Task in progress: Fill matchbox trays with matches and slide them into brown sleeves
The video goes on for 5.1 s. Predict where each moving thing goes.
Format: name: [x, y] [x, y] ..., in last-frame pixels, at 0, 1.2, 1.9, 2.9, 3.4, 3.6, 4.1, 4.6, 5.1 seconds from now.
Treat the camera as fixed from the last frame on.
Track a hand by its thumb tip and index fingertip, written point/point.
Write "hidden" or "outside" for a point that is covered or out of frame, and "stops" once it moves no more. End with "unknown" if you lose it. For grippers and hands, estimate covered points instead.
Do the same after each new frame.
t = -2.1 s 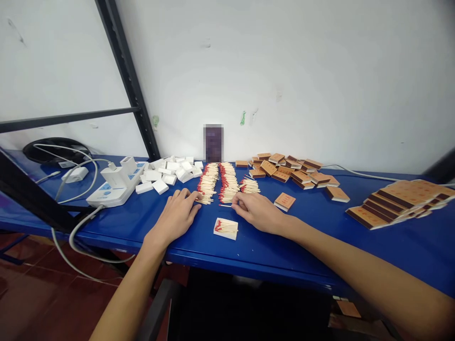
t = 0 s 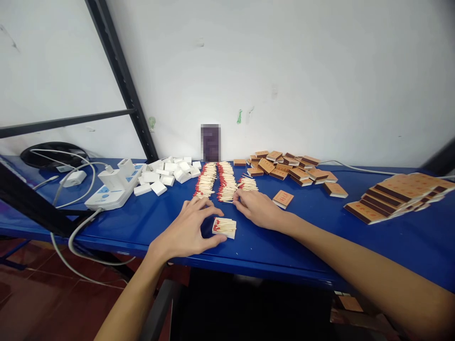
left hand: [225, 237]/[224, 219] [213, 211]/[212, 215] [199, 205]/[200, 204] [213, 208]/[214, 214] [205, 212]/[206, 211] [207, 213]/[205, 218] [209, 207]/[211, 207] [201, 206]/[200, 211] [210, 210]/[213, 207]
right hand: [235, 202]/[236, 203] [238, 203]/[234, 203] [230, 213]/[235, 219] [226, 230]/[221, 212] [227, 230]/[225, 219] [228, 230]/[225, 216] [227, 230]/[222, 211] stops

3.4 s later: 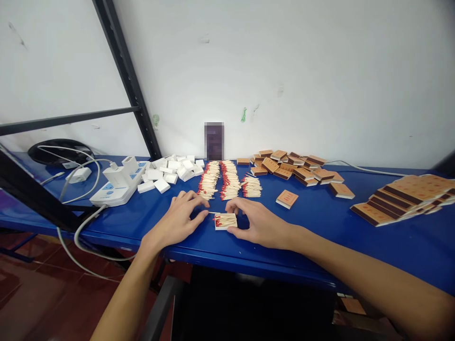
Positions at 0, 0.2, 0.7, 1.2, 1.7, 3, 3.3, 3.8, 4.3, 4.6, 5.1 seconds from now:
left hand: [209, 210]/[209, 209] [210, 211]/[208, 216] [212, 205]/[214, 205] [204, 203]/[203, 208] [213, 208]/[216, 205] [221, 217]/[225, 223] [224, 229]/[224, 221] [224, 228]/[227, 223] [226, 227]/[230, 218] [226, 229]/[232, 221] [225, 230]/[226, 229]
right hand: [231, 228]/[228, 217] [231, 229]/[228, 215] [230, 228]/[226, 209] [230, 229]/[226, 209] [231, 227]/[228, 209] [229, 229]/[230, 224] [230, 228]/[234, 226] [232, 220]/[233, 225] [232, 219]/[233, 222] [232, 216]/[231, 216] [233, 214]/[230, 215]

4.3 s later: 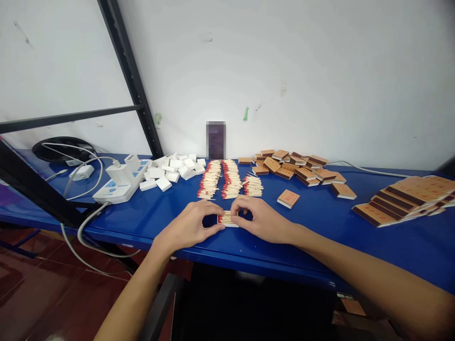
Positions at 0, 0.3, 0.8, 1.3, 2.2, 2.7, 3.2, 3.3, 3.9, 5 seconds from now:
left hand: [226, 225]/[231, 217] [227, 228]/[232, 219] [226, 228]/[227, 228] [208, 200]/[210, 199] [224, 212]/[224, 219] [203, 200]/[206, 199] [204, 201]/[207, 198] [204, 201]/[207, 198] [203, 201]/[205, 199] [217, 202]/[220, 206]
right hand: [233, 217]/[234, 220] [233, 214]/[232, 215] [233, 213]/[231, 213] [241, 197]/[238, 197] [242, 199]/[239, 200] [238, 199]/[234, 199] [237, 200]/[233, 201] [237, 201]/[232, 200] [238, 201]/[235, 203] [237, 201]/[232, 201]

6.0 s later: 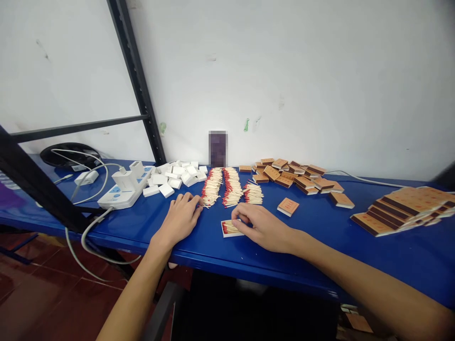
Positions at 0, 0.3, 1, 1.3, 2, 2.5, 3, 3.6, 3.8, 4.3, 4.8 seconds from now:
left hand: [202, 206]/[201, 208] [202, 206]/[201, 211] [207, 209]/[210, 208] [206, 209]/[207, 212] [204, 207]/[204, 212] [197, 204]/[199, 201] [170, 210]/[165, 216] [179, 226]/[174, 232] [230, 207]/[226, 214] [206, 202]/[204, 209] [223, 220]/[219, 228]
right hand: [235, 219]/[237, 224] [238, 236]/[231, 226] [239, 208]/[234, 209] [238, 208]/[235, 211] [236, 216]/[238, 222] [240, 217]/[237, 216] [235, 236]/[226, 221] [235, 234]/[225, 219] [230, 227]/[230, 223] [235, 228]/[236, 229] [236, 238]/[230, 226]

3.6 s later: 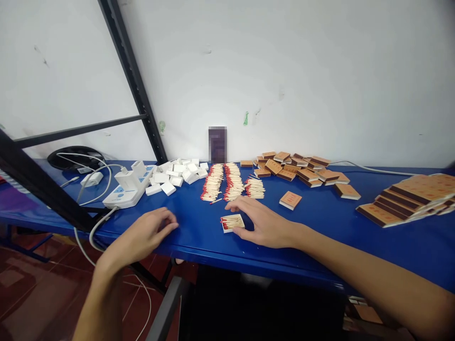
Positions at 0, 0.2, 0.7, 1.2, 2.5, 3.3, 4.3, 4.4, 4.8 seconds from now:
left hand: [180, 222]/[177, 228] [229, 202]/[226, 210] [206, 198]/[204, 205] [224, 216]/[220, 223] [211, 208]/[211, 212] [211, 206]/[215, 202] [210, 205]/[209, 211] [213, 204]/[213, 209] [231, 217]/[230, 217]
right hand: [236, 229]/[226, 215] [230, 222]/[231, 218] [236, 223]/[237, 224] [238, 233]/[231, 221] [239, 218]/[243, 224] [242, 205]/[236, 202] [230, 220]/[235, 224] [233, 216]/[238, 221] [237, 211]/[236, 213]

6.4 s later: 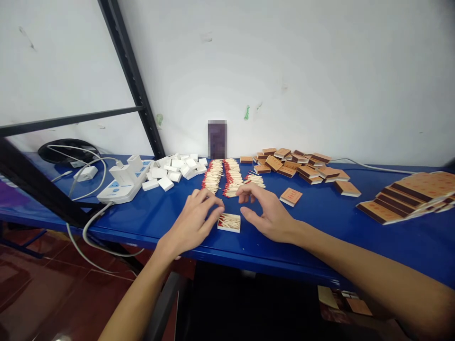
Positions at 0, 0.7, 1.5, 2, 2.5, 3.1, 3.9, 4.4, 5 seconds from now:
white matchbox tray with matches: [229, 223] [229, 223] [229, 223] [229, 222] [231, 219] [230, 220] [232, 220] [235, 213] [235, 220]
brown matchbox sleeve: [290, 196] [290, 196] [290, 196] [290, 196] [290, 196] [290, 196] [290, 196] [290, 196] [285, 204]
left hand: [221, 207]/[223, 210] [221, 208]/[220, 212] [211, 201]/[209, 204] [213, 201]/[212, 205] [224, 214]/[223, 217] [226, 212]/[219, 222] [228, 213]/[223, 219] [229, 227]/[233, 208] [230, 226]/[237, 213]
right hand: [243, 208]/[236, 198] [238, 212]/[232, 203] [238, 212]/[231, 206] [233, 231]/[222, 213] [234, 227]/[227, 202] [234, 228]/[233, 217] [234, 224]/[236, 223] [237, 218]/[237, 214] [291, 212]/[275, 202]

